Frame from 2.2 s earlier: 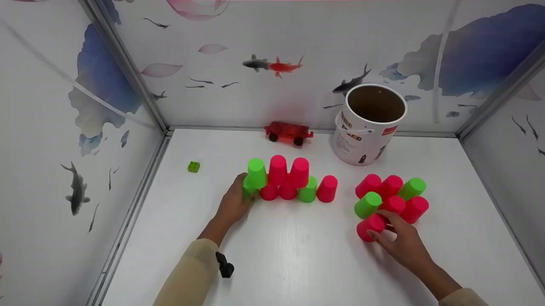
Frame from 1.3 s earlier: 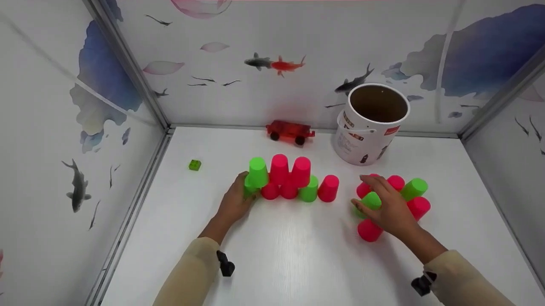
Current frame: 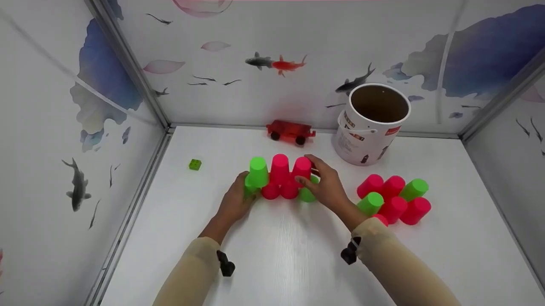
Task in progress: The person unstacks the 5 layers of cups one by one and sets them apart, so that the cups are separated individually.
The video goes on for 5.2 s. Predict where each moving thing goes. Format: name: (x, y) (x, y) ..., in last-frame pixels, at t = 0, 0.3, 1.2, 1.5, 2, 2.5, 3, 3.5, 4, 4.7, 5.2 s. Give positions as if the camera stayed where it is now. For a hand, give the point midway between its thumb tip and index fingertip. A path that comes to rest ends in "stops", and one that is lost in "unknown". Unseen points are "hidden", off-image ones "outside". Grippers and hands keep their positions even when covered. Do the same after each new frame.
pink plastic cup: (301, 171) (309, 171) (362, 190) (387, 199) (407, 214) (398, 231) (398, 233) (391, 235) stops
right hand: (305, 168) (311, 168) (363, 187) (387, 195) (405, 209) (395, 228) (395, 228) (374, 198) (315, 173) (287, 163) (282, 163)

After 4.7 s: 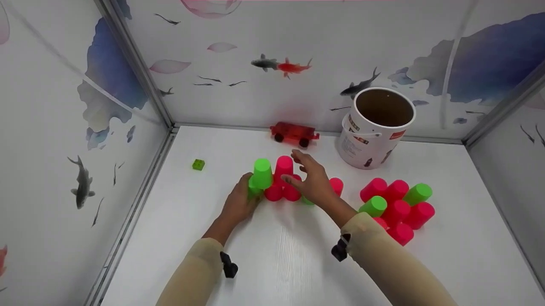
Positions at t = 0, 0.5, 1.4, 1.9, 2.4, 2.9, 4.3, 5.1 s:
pink plastic cup: (284, 169) (284, 169) (309, 166) (338, 167) (365, 176) (385, 187) (424, 237) (422, 237)
right hand: (291, 165) (286, 165) (310, 161) (339, 163) (367, 170) (387, 181) (424, 233) (409, 204)

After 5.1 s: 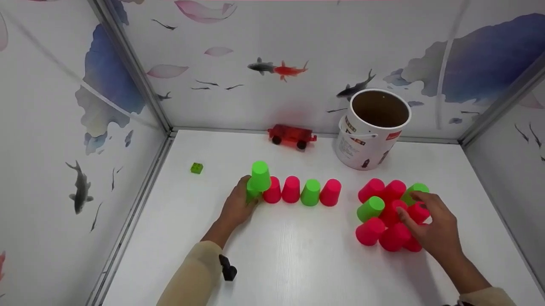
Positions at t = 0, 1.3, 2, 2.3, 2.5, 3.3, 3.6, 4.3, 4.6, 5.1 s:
green plastic cup: (261, 176) (261, 176) (263, 174) (279, 175) (292, 179) (344, 215) (351, 236) (369, 258) stops
right hand: (406, 204) (271, 171) (266, 171) (281, 172) (296, 176) (348, 213) (356, 236) (372, 258) (372, 257) (368, 226)

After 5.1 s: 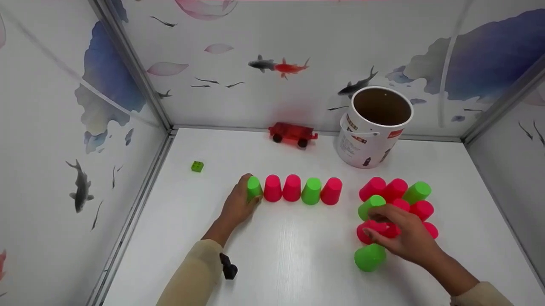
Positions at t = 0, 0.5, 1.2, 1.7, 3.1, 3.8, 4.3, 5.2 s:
pink plastic cup: (331, 190) (331, 190) (329, 191) (344, 186) stops
green plastic cup: (311, 190) (311, 190) (311, 190) (311, 190) (312, 196) (344, 206) (343, 207) (346, 203)
right hand: (369, 225) (344, 187) (335, 187) (350, 183) (317, 190) (347, 204) (346, 204) (306, 186)

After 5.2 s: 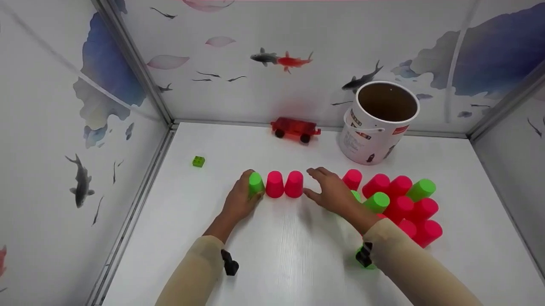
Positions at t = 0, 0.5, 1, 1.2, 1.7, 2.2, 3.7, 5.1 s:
pink plastic cup: (294, 184) (293, 183) (296, 189) (304, 200) (338, 222) (342, 229) (336, 231) (336, 231)
pink plastic cup: (274, 184) (274, 184) (274, 184) (274, 184) (274, 184) (274, 184) (274, 184) (292, 181)
right hand: (308, 183) (296, 179) (300, 185) (307, 196) (341, 222) (347, 232) (286, 176) (295, 177)

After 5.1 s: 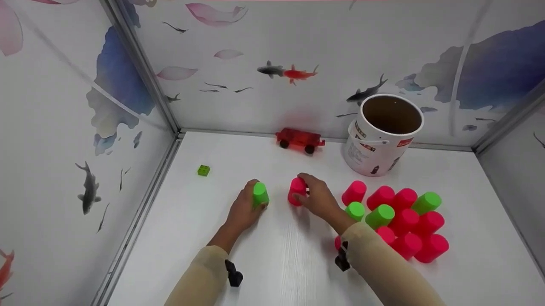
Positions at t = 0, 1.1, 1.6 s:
pink plastic cup: (296, 191) (321, 186) (321, 184)
green plastic cup: (261, 194) (267, 195) (320, 210)
left hand: (266, 193) (275, 194) (326, 208)
right hand: (299, 187) (326, 184) (326, 185)

